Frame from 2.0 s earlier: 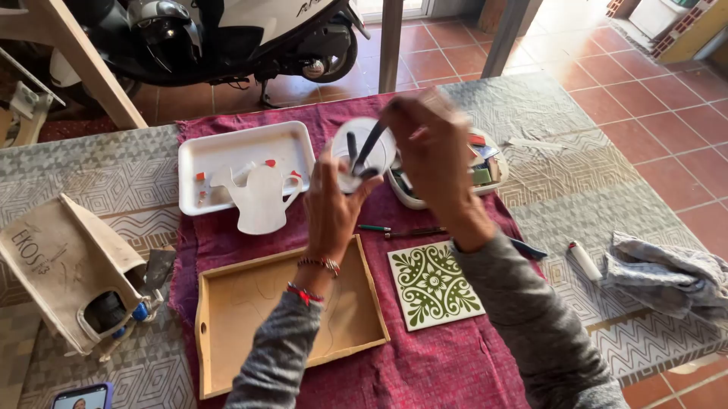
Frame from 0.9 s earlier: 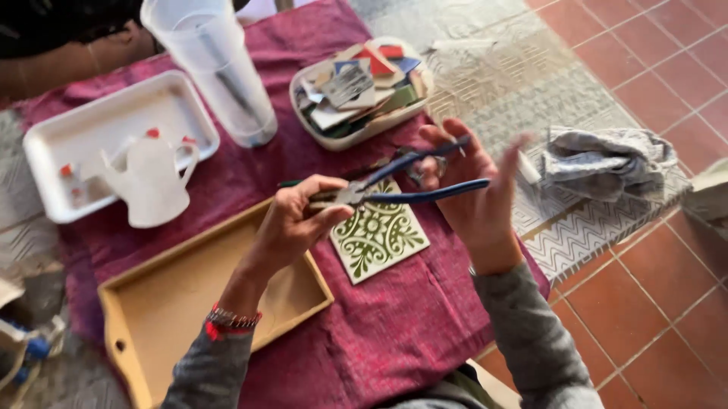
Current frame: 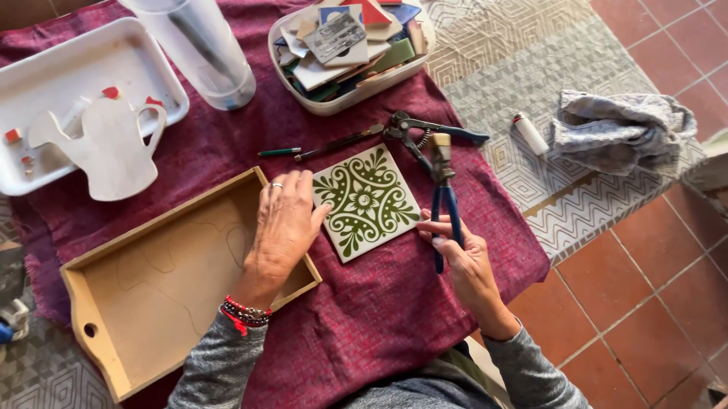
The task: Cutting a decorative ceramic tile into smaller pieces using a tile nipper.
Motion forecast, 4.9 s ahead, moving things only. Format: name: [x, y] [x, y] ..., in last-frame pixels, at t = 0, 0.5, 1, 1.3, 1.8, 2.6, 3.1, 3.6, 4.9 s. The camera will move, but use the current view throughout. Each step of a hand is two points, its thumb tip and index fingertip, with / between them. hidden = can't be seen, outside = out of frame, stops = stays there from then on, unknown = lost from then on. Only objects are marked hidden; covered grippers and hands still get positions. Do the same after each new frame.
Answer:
blue-handled pliers with taped jaws: [444, 193] [435, 201] [444, 196] [452, 200] [450, 201] [429, 239] [416, 254] [406, 263] [407, 256]
green and white floral tile: [364, 200] [367, 198] [365, 207] [349, 196] [335, 204] [314, 218] [319, 228] stops
left hand: [328, 208]/[309, 173] [328, 184]/[307, 155] [329, 202]/[333, 201] [308, 188]/[319, 191] [271, 189]/[302, 191] [268, 203]/[285, 184] [276, 212]/[293, 196] stops
right hand: [436, 239]/[419, 227] [429, 256]/[414, 240] [440, 250]/[425, 240] [444, 249]/[432, 234] [451, 250]/[447, 263] [452, 280]/[420, 272] [447, 296]/[413, 288] [444, 303]/[417, 297] [435, 294]/[432, 269]

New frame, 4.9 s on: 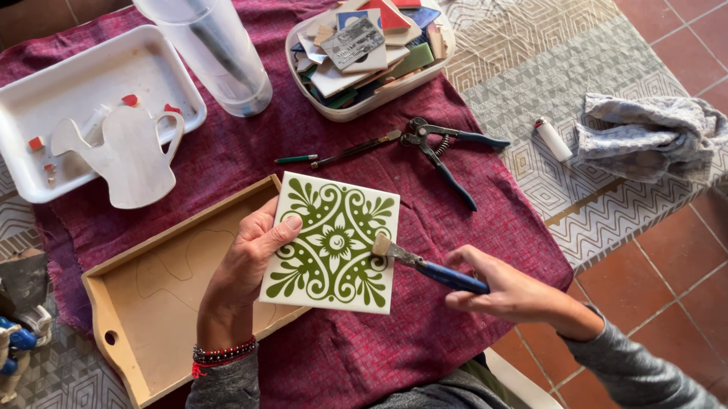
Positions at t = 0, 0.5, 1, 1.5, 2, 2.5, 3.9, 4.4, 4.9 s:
blue-handled pliers with taped jaws: [423, 265] [425, 263] [431, 264] [419, 251] [416, 253] stops
green and white floral tile: [334, 242] [338, 241] [346, 223] [350, 188] [344, 196] [340, 194] stops
left hand: [297, 220]/[310, 201] [309, 220]/[312, 202] [275, 213]/[311, 192] [372, 247]/[364, 219] [346, 225]/[353, 222] [342, 225]/[344, 215] [343, 232]/[338, 212] [345, 233]/[344, 213] [345, 233]/[346, 215]
right hand: [452, 304]/[449, 278] [475, 297]/[468, 293] [482, 306]/[461, 309] [453, 303]/[429, 295] [455, 302]/[437, 300] [452, 307]/[423, 298] [450, 303]/[437, 304] [435, 307]/[434, 304] [437, 314]/[426, 300]

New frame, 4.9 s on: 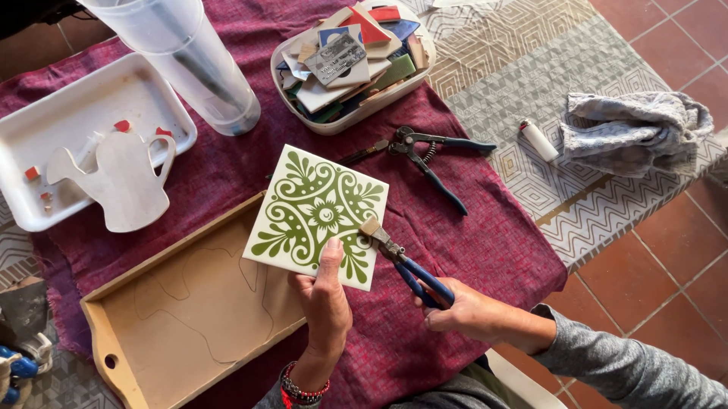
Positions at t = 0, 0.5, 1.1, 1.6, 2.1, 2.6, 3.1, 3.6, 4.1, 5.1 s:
blue-handled pliers with taped jaws: [404, 262] [406, 262] [407, 263] [446, 257] [430, 248] [414, 273] [404, 280] [398, 281] [398, 285] [398, 271]
green and white floral tile: [325, 215] [327, 215] [328, 217] [296, 208] [290, 213] [295, 217] [298, 224] [316, 232] [323, 233] [333, 210]
left hand: [332, 247]/[332, 229] [334, 250]/[328, 229] [337, 251]/[329, 230] [283, 242]/[285, 229] [257, 252]/[245, 209] [239, 222]/[223, 208] [240, 221]/[231, 208] [260, 225]/[251, 210] [267, 224]/[258, 207] [306, 232]/[304, 226]
right hand: [432, 322]/[420, 309] [436, 321]/[425, 310] [441, 322]/[426, 309] [501, 311]/[452, 280] [487, 289]/[436, 261] [478, 307]/[418, 272] [468, 311]/[416, 275] [464, 310]/[407, 278] [444, 314]/[435, 305] [443, 313]/[424, 305]

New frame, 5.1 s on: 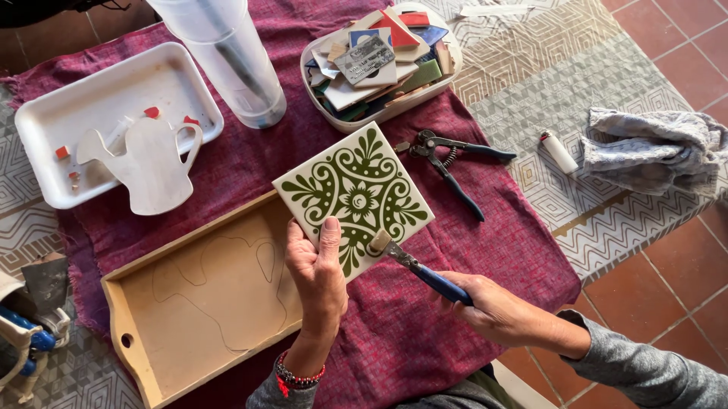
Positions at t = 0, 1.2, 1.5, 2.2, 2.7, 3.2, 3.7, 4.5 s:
blue-handled pliers with taped jaws: [415, 267] [423, 268] [420, 269] [471, 252] [465, 242] [442, 263] [439, 251] [441, 246]
green and white floral tile: [358, 201] [361, 204] [361, 202] [368, 201] [354, 181] [344, 187] [347, 188] [368, 197]
green and white tile corner piece: hidden hidden hidden [381, 239] [409, 233] stops
left hand: [331, 221]/[328, 215] [333, 230]/[331, 225] [332, 222]/[333, 216] [350, 221]/[340, 209] [329, 211]/[316, 201] [335, 223]/[327, 208] [337, 222]/[326, 206] [357, 236]/[348, 218]
right hand: [459, 311]/[439, 302] [464, 310]/[465, 306] [463, 321]/[457, 310] [514, 297]/[480, 288] [502, 300]/[464, 263] [469, 308]/[462, 311] [480, 303]/[443, 271] [478, 297]/[453, 295]

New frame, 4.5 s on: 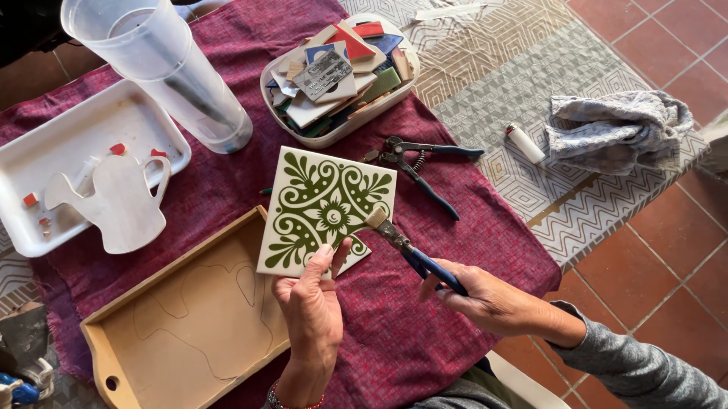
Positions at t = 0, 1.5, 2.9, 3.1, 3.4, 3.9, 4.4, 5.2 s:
blue-handled pliers with taped jaws: [412, 252] [413, 249] [411, 286] [413, 286] [423, 254] [404, 260] stops
green and white floral tile: [331, 212] [334, 216] [315, 212] [316, 209] [306, 214] [318, 224] [331, 226] [338, 226]
left hand: [323, 252]/[312, 236] [328, 256]/[320, 239] [328, 242]/[308, 222] [314, 239]/[300, 225] [283, 236]/[278, 226] [287, 234]/[291, 233] [306, 234]/[304, 229] [312, 237]/[309, 231]
right hand: [452, 300]/[428, 300] [447, 302]/[444, 297] [470, 323]/[427, 324] [469, 319]/[438, 324] [448, 286]/[450, 299] [439, 300]/[414, 283] [429, 295]/[417, 305] [424, 286]/[429, 295]

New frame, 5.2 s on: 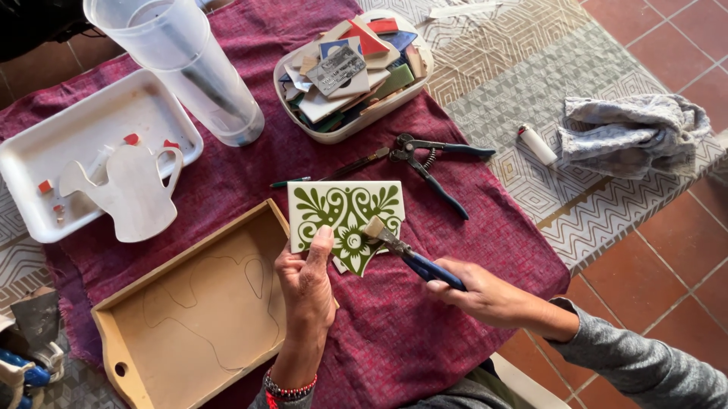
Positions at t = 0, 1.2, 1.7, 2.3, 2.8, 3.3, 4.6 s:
green and white floral tile: [348, 223] [352, 226] [352, 224] [337, 226] [316, 222] [317, 211] [333, 217]
left hand: [322, 233]/[319, 226] [328, 231]/[327, 225] [330, 234]/[330, 231] [328, 229]/[336, 224] [326, 242]/[311, 210] [316, 232]/[290, 203] [320, 234]/[306, 213]
right hand: [432, 285]/[437, 294] [436, 310]/[440, 306] [442, 314]/[445, 307] [458, 307]/[416, 289] [467, 307]/[430, 290] [473, 302]/[434, 286] [454, 309]/[408, 274]

